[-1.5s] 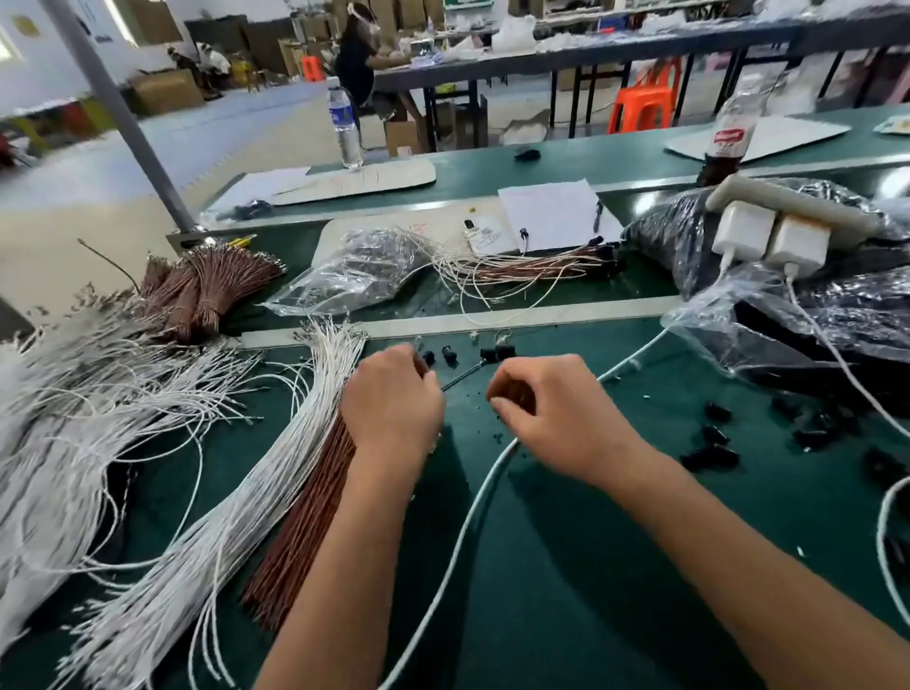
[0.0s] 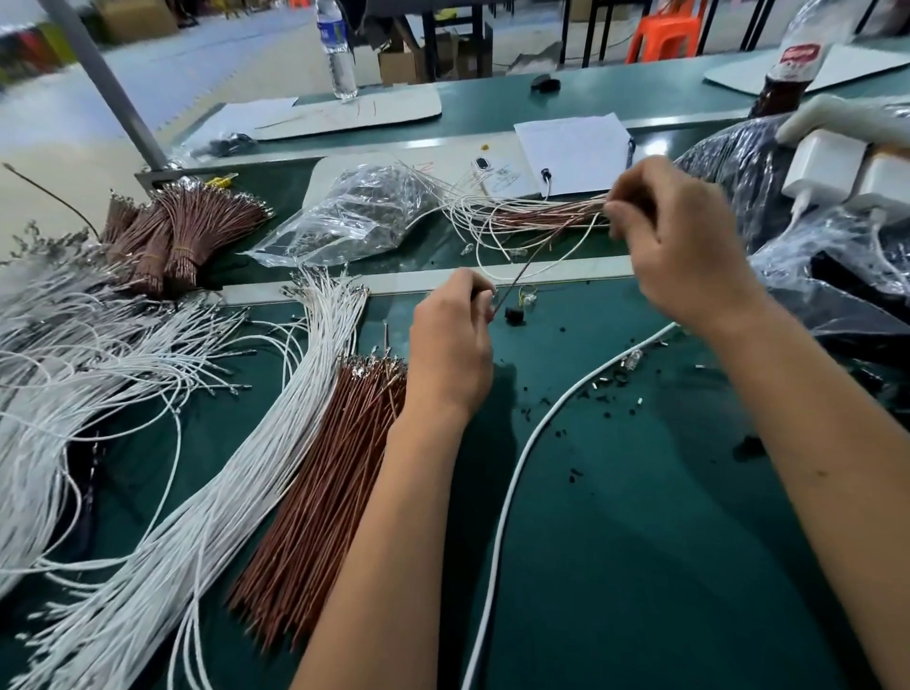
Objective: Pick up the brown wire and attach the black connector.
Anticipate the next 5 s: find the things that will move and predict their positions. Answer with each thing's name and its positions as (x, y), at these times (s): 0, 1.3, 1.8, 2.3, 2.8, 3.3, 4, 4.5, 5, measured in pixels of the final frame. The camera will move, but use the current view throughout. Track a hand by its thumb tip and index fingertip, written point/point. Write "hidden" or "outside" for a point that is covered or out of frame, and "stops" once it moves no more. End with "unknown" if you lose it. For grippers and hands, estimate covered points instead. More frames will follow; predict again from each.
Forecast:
brown wire: (537, 253) (585, 304) (666, 286) (656, 291) (662, 293) (673, 294) (511, 282) (558, 330) (595, 397)
black connector: hidden (535, 310) (548, 305) (552, 306) (573, 311) (579, 317) (553, 301) (536, 290) (559, 296)
left hand: (476, 289)/(487, 297) (555, 322)/(540, 316) (562, 311)/(549, 304) (560, 321)/(546, 306) (568, 322)/(563, 311) (578, 336)/(568, 317) (569, 315)/(559, 310) (552, 300)/(547, 294) (576, 315)/(566, 297)
right hand: (611, 206)/(611, 202) (596, 281)/(613, 283) (611, 299)/(609, 298) (613, 298)/(614, 296) (608, 306)/(607, 303) (602, 302)/(593, 309) (561, 331)/(563, 348) (552, 342)/(552, 357) (559, 353)/(559, 366)

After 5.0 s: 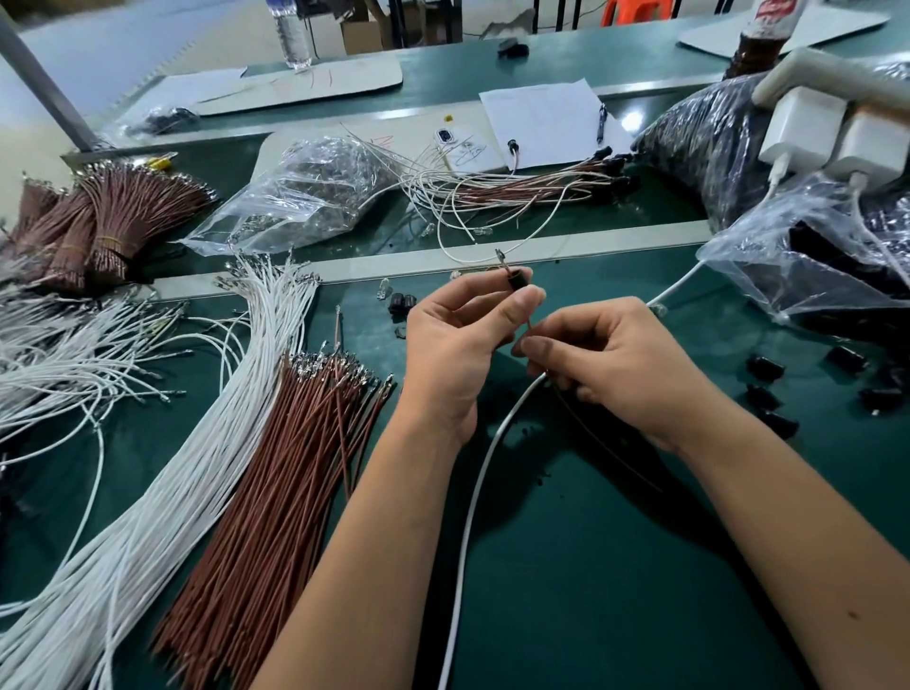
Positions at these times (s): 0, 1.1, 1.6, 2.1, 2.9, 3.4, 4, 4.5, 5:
brown wire: (560, 391) (568, 411) (567, 403) (576, 405) (579, 384) (576, 386) (578, 389) (580, 391) (601, 408)
left hand: (537, 301)/(527, 281) (537, 301)/(530, 285) (539, 300)/(530, 282) (532, 298)/(527, 283) (523, 299)/(530, 283) (525, 298)/(521, 290) (525, 293)/(520, 285) (518, 294)/(518, 286) (513, 291)/(514, 290)
right hand: (521, 343)/(522, 357) (532, 336)/(523, 352) (535, 328)/(520, 346) (537, 323)/(519, 351) (539, 318)/(536, 341) (535, 323)/(535, 343) (538, 330)/(535, 345) (536, 339)/(535, 356) (539, 343)/(539, 363)

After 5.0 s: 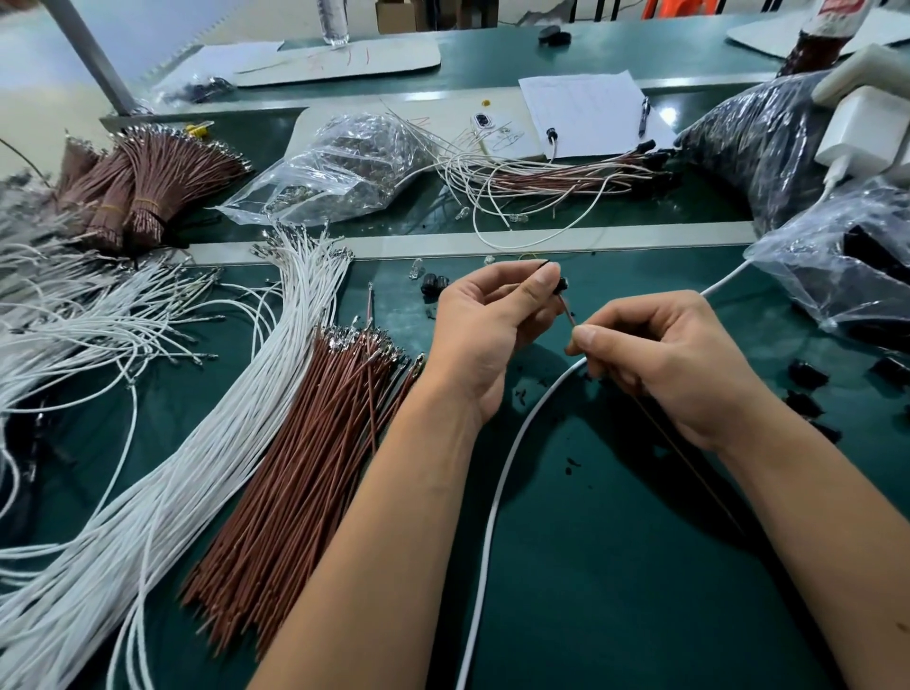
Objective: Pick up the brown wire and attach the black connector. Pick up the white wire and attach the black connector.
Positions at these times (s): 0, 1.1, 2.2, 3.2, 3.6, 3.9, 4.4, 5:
brown wire: (636, 401) hidden hidden hidden hidden hidden hidden (550, 467)
black connector: (556, 280) hidden hidden hidden hidden hidden (565, 327) (565, 311)
white wire: hidden hidden hidden (504, 177) (607, 194) (708, 153) (675, 192) (720, 175)
left hand: (554, 277)/(554, 275) (249, 278)/(284, 263) (291, 266)/(297, 277) (429, 266)/(421, 271) (579, 283)/(574, 292) (545, 282)/(568, 284) (606, 331)/(603, 333) (584, 320)/(599, 300)
right hand: (575, 331)/(575, 351) (274, 280)/(316, 288) (354, 234)/(368, 232) (555, 127)/(535, 141) (578, 248)/(570, 269) (651, 261)/(638, 270) (644, 268)/(633, 278) (654, 263)/(654, 258)

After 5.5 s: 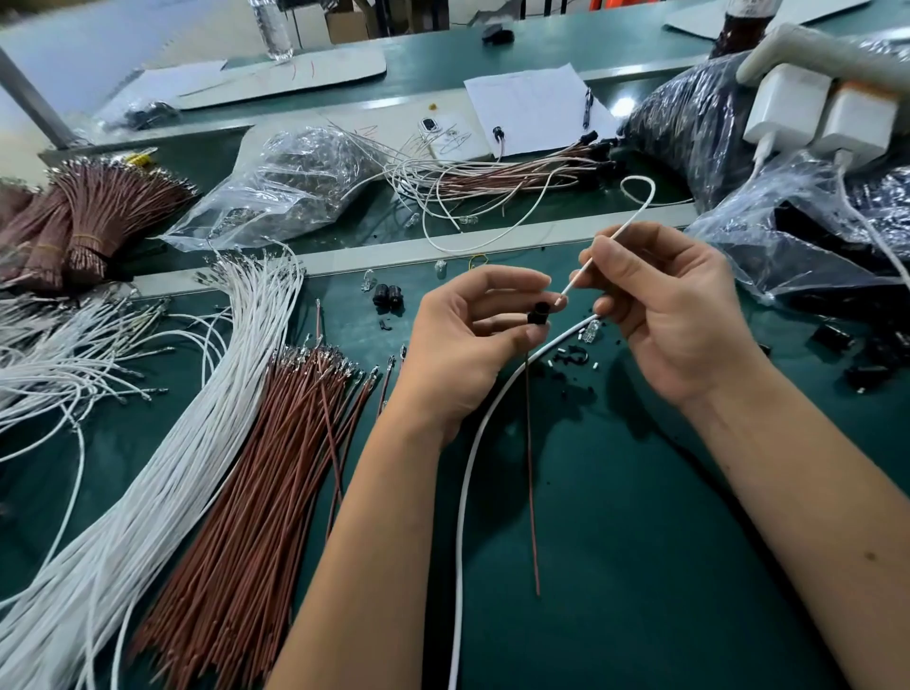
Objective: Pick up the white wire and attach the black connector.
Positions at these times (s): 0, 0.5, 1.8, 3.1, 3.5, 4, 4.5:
brown wire: (530, 455) (534, 436) (553, 458) (452, 453) hidden hidden hidden
black connector: (539, 313) (533, 307) (533, 310) (547, 291) (546, 286) (549, 286) (558, 280)
white wire: (646, 181) (651, 169) (618, 167) (607, 166) (614, 163) (614, 164) (623, 166)
left hand: (542, 338)/(542, 288) (538, 332)/(534, 281) (537, 338)/(533, 291) (545, 311)/(534, 294) (546, 312)/(530, 289) (546, 312)/(527, 294) (542, 289)/(538, 305)
right hand: (600, 244)/(600, 240) (609, 238)/(613, 230) (549, 284)/(565, 266) (571, 277)/(566, 288) (562, 268)/(572, 284) (562, 269)/(575, 283) (575, 262)/(582, 276)

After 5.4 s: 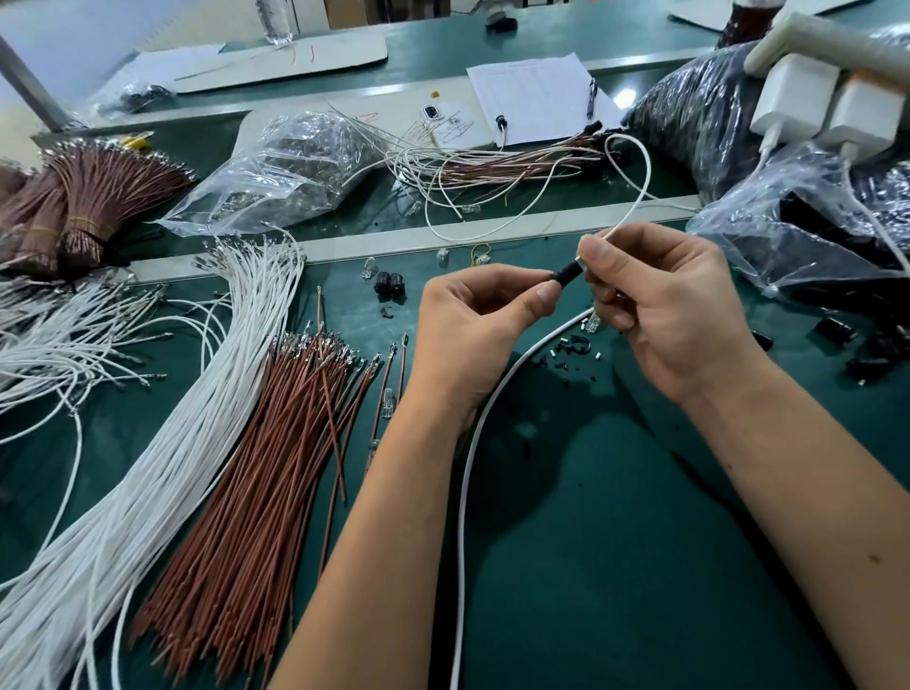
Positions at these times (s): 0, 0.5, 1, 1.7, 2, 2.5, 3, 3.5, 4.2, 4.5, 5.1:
brown wire: hidden (462, 453) (463, 455) (465, 460) (464, 459) (463, 453) (534, 343) (623, 417) (552, 435) (537, 399) (545, 458)
black connector: (567, 273) (554, 265) (565, 273) (566, 274) (555, 268) (562, 273) (639, 224) (574, 268) (510, 281) (466, 258) (516, 290)
white wire: (640, 147) (639, 149) (635, 150) (643, 145) (636, 147) (615, 158) (655, 208) (595, 305) (505, 267) (536, 373) (541, 425)
left hand: (550, 294)/(549, 288) (533, 281)/(543, 284) (545, 291)/(546, 289) (546, 290)/(551, 291) (541, 287)/(547, 286) (546, 291)/(548, 292) (534, 319)/(525, 323) (492, 228)/(568, 260) (513, 268)/(512, 260) (465, 244)/(467, 238) (514, 282)/(515, 274)
right hand: (585, 244)/(594, 260) (578, 253)/(577, 259) (582, 253)/(585, 264) (592, 236)/(579, 241) (592, 240)/(573, 250) (578, 250)/(554, 263) (652, 205)/(631, 219) (578, 246)/(525, 243) (513, 313)/(516, 324) (559, 418)/(572, 430) (522, 313)/(516, 338)

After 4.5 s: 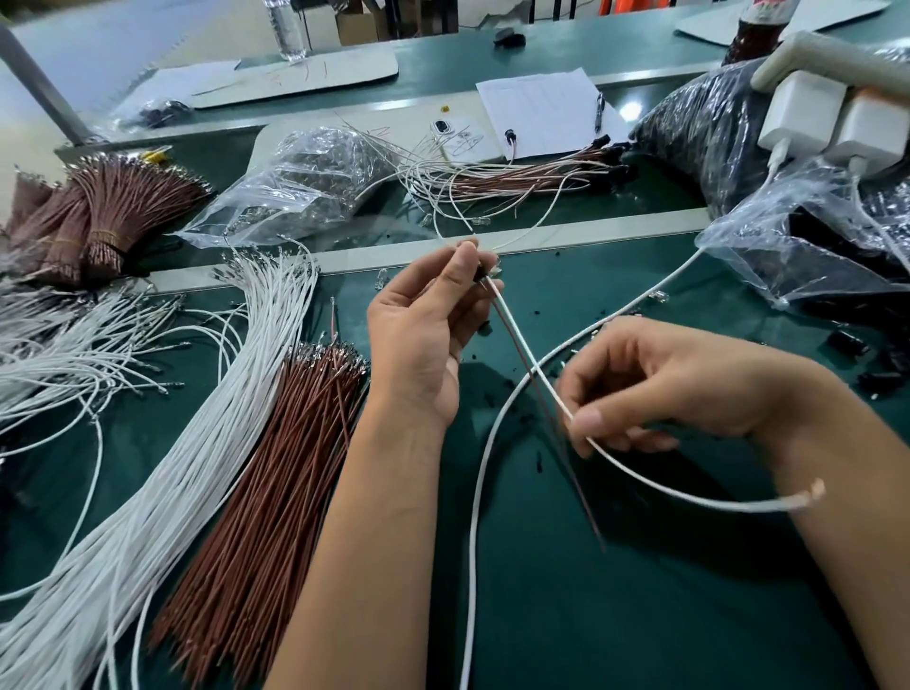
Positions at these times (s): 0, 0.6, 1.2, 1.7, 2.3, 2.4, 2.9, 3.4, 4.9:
brown wire: (547, 410) (556, 468) (543, 464) (554, 464) (543, 450) (543, 450) (541, 445) (542, 449) (611, 442)
black connector: (478, 272) (527, 303) (534, 297) (533, 284) (538, 283) (537, 284) (531, 272) (536, 275) (539, 287)
white wire: (547, 384) (552, 435) (561, 489) (578, 520) (583, 538) (582, 539) (572, 552) (553, 568) (774, 401)
left hand: (477, 258)/(479, 252) (525, 294)/(526, 287) (544, 296)/(537, 280) (544, 305)/(533, 293) (553, 306)/(537, 286) (556, 305)/(536, 287) (546, 296)/(528, 279) (559, 296)/(537, 285) (551, 301)/(540, 295)
right hand: (570, 429)/(582, 441) (533, 325)/(527, 350) (528, 329)/(535, 357) (536, 337)/(541, 355) (538, 313)/(534, 331) (537, 320)/(533, 334) (535, 348)/(544, 353) (538, 316)/(541, 331) (559, 313)/(558, 315)

